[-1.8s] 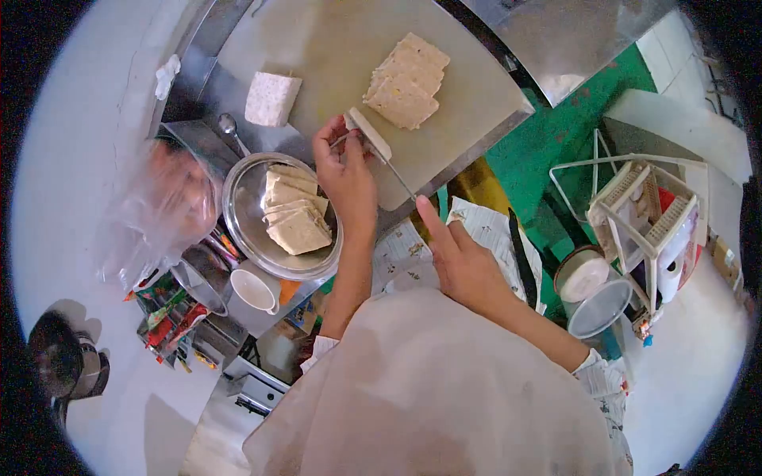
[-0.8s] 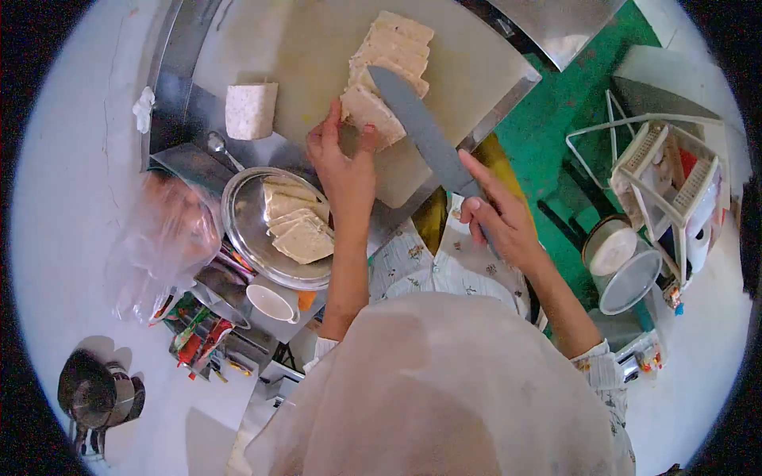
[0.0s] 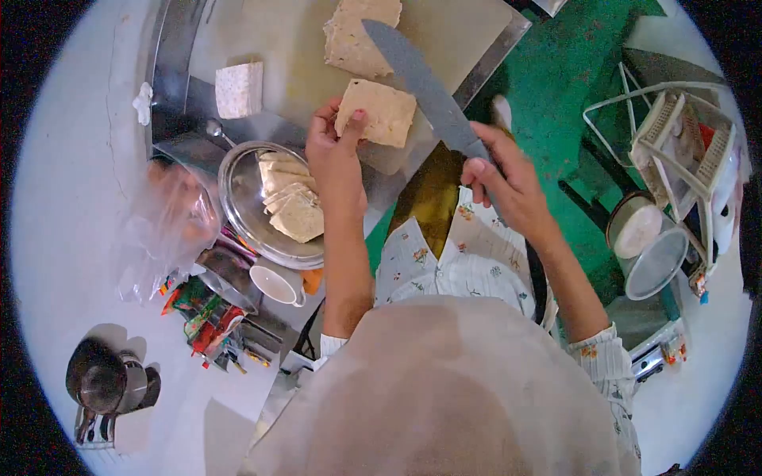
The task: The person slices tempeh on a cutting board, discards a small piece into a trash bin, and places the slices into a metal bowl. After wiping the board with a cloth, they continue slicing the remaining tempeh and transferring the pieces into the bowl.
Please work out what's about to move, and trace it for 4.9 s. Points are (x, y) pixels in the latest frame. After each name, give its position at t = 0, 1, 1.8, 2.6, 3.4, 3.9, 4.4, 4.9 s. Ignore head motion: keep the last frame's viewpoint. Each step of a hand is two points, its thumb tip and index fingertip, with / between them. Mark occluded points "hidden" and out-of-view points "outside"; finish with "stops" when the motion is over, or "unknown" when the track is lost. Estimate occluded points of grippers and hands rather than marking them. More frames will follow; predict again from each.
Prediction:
gray kitchen knife: (443, 114) (440, 143) (432, 147) (424, 143) (414, 143) (411, 149) (423, 158) (415, 158)
tempeh slice: (376, 113) (402, 119) hidden (397, 119) (398, 116) (398, 119) (399, 116) hidden
left hand: (362, 107)/(345, 100) (393, 109)/(361, 92) unknown
right hand: (473, 159)/(464, 127) (491, 191)/(474, 153) (492, 189)/(471, 157) (478, 179)/(458, 153) (473, 184)/(450, 156) (470, 190)/(449, 161) (485, 193)/(460, 166) (478, 194)/(451, 166)

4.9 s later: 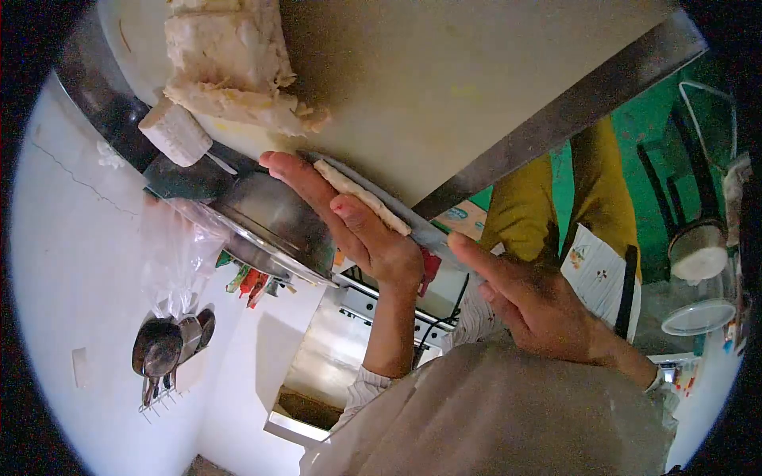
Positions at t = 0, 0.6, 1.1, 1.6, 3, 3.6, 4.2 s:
gray kitchen knife: (411, 219) (421, 229) (427, 232) (427, 233) (416, 248) (421, 249) (435, 263)
tempeh slice: hidden hidden (361, 197) (361, 202) hidden (375, 203) (369, 195)
right hand: (490, 290)/(462, 244) (491, 288)/(463, 245) (503, 293)/(474, 244) (504, 288)/(474, 245) (467, 283)/(446, 249) (476, 288)/(455, 253) (486, 300)/(470, 270)

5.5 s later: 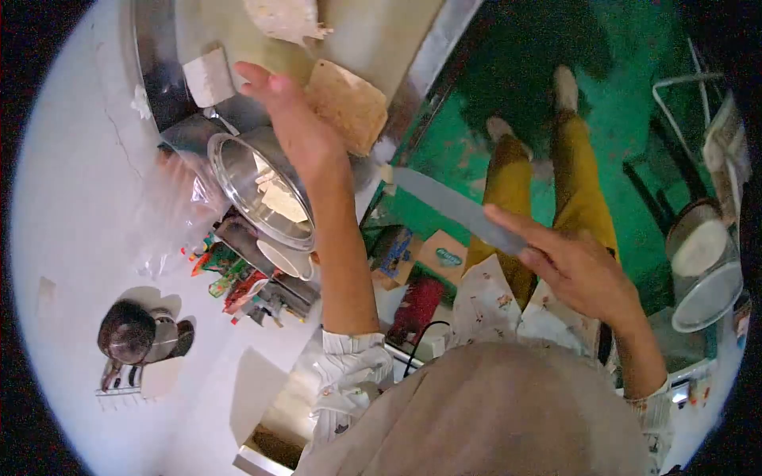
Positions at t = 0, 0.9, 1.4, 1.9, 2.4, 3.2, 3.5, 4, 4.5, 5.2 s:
gray kitchen knife: (467, 214) outside outside outside outside outside stops
tempeh slice: (348, 107) (348, 93) (384, 70) (394, 73) (394, 73) (394, 73) (394, 73) (394, 73) (394, 73) (399, 64)
small tempeh scrap: (387, 174) outside outside (146, 50) (182, 142) (278, 208) (255, 188) (246, 174) (232, 187) (255, 73)
left hand: (279, 73)/(259, 61) (340, 109)/(274, 134) (333, 99)/(281, 109) (207, 127)/(208, 122) (139, 160)/(147, 151) (257, 237)/(256, 223) (234, 222)/(234, 210) (241, 245)/(243, 227) (213, 227)/(216, 210) (270, 126)/(247, 112)
right hand: (529, 258)/(505, 208) (663, 64)/outside (371, 2)/outside outside unknown

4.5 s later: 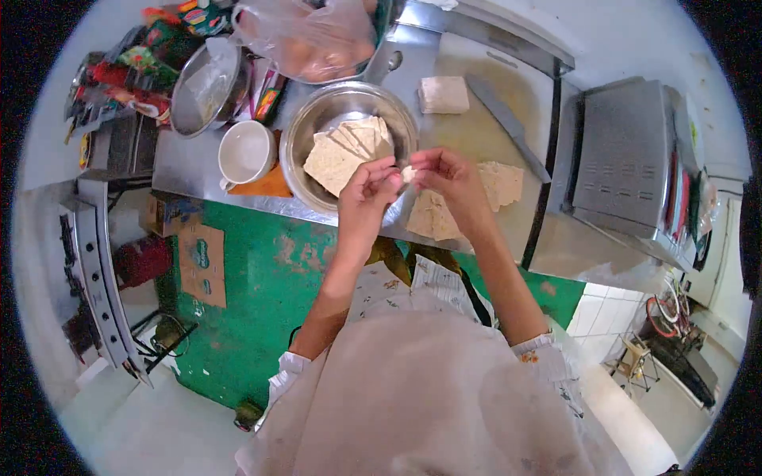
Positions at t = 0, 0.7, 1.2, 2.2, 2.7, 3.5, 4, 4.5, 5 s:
tempeh slice: (433, 215) (440, 217) (430, 217) (371, 151) (368, 144) (370, 139) hidden hidden hidden
tempeh slice: hidden hidden (436, 228) (432, 210) (429, 210) (434, 220) (362, 131) (368, 132) (369, 134)
small tempeh scrap: (408, 174) (453, 160) stops
left hand: (392, 171)/(391, 160) (441, 196)/(447, 178) (423, 222)/(425, 200) (382, 140)/(374, 127) (378, 137)/(376, 120) (362, 116)/(368, 100) (305, 135)/(309, 128) (352, 160)/(363, 134) (430, 178)/(441, 167)
right hand: (421, 169)/(416, 154) (465, 233)/(472, 222) (450, 224)/(457, 220) (457, 197)/(461, 188) (433, 221)/(442, 189) (440, 217)/(445, 205) (367, 121)/(379, 102) (392, 134)/(399, 113) (489, 188)/(502, 158)

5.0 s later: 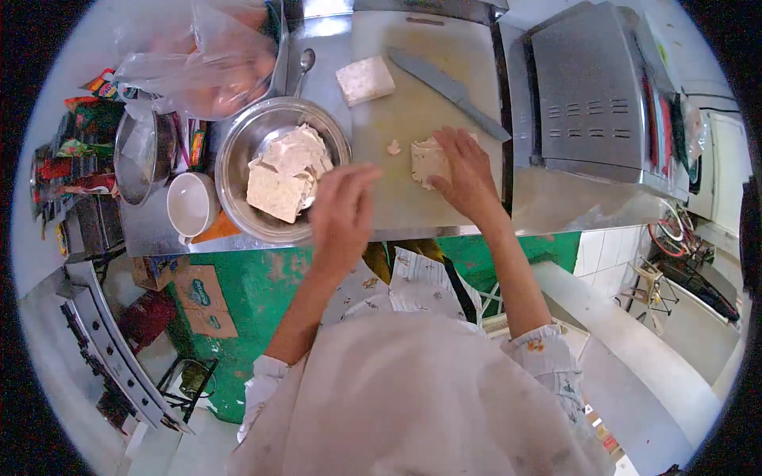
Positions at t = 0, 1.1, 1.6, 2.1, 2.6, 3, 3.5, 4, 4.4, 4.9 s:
larger stack of tempeh slices: (433, 162) (409, 172) (282, 184) (284, 183) (284, 183) (284, 183) (284, 183) hidden hidden hidden
small stack of tempeh slices: (468, 145) (468, 145) (468, 145) (468, 145) (450, 158) (451, 166) (284, 168) (288, 154) (303, 160) (303, 160)
small tempeh scrap: (393, 148) (393, 148) (393, 148) (393, 148) (393, 148) (393, 148) (393, 148) (395, 153) (397, 157) (483, 137)
left hand: (359, 184)/(368, 169) (400, 213)/(400, 199) (225, 198)/(225, 186) (241, 197)/(232, 185) (278, 182)/(277, 169) (232, 207)/(229, 196) (243, 206)/(239, 191) (283, 163)/(278, 148) (309, 125)/(304, 110) (372, 93)/(380, 48)
right hand: (438, 167)/(443, 132) (414, 186)/(422, 159) (264, 200)/(269, 176) (376, 144)/(372, 129) (459, 160)/(445, 130) (459, 171)/(456, 152) (268, 159)/(282, 128) (362, 131)/(351, 116) (404, 165)/(400, 159) (488, 133)/(484, 129)

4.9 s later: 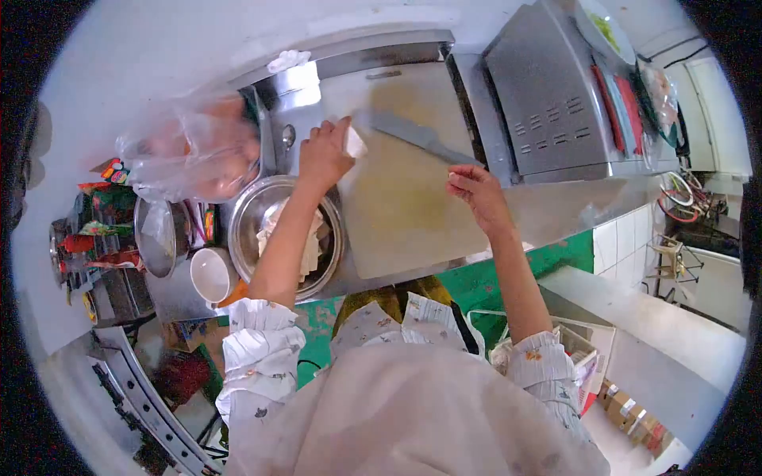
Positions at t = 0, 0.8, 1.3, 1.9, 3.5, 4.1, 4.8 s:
white tempeh block: (351, 142) (297, 284) (305, 300) (281, 277) outside outside (597, 448)
small tempeh scrap: (452, 175) hidden hidden hidden outside outside (572, 462)
left hand: (348, 158)/(345, 116) (299, 286)/(267, 259) (304, 307)/(275, 279) (266, 285)/(262, 248) outside outside (602, 449)/(602, 446)
right hand: (455, 172)/(452, 168) (385, 242)/(376, 236) (379, 248)/(371, 242) (408, 223)/(405, 218) outside outside (572, 466)/(574, 463)

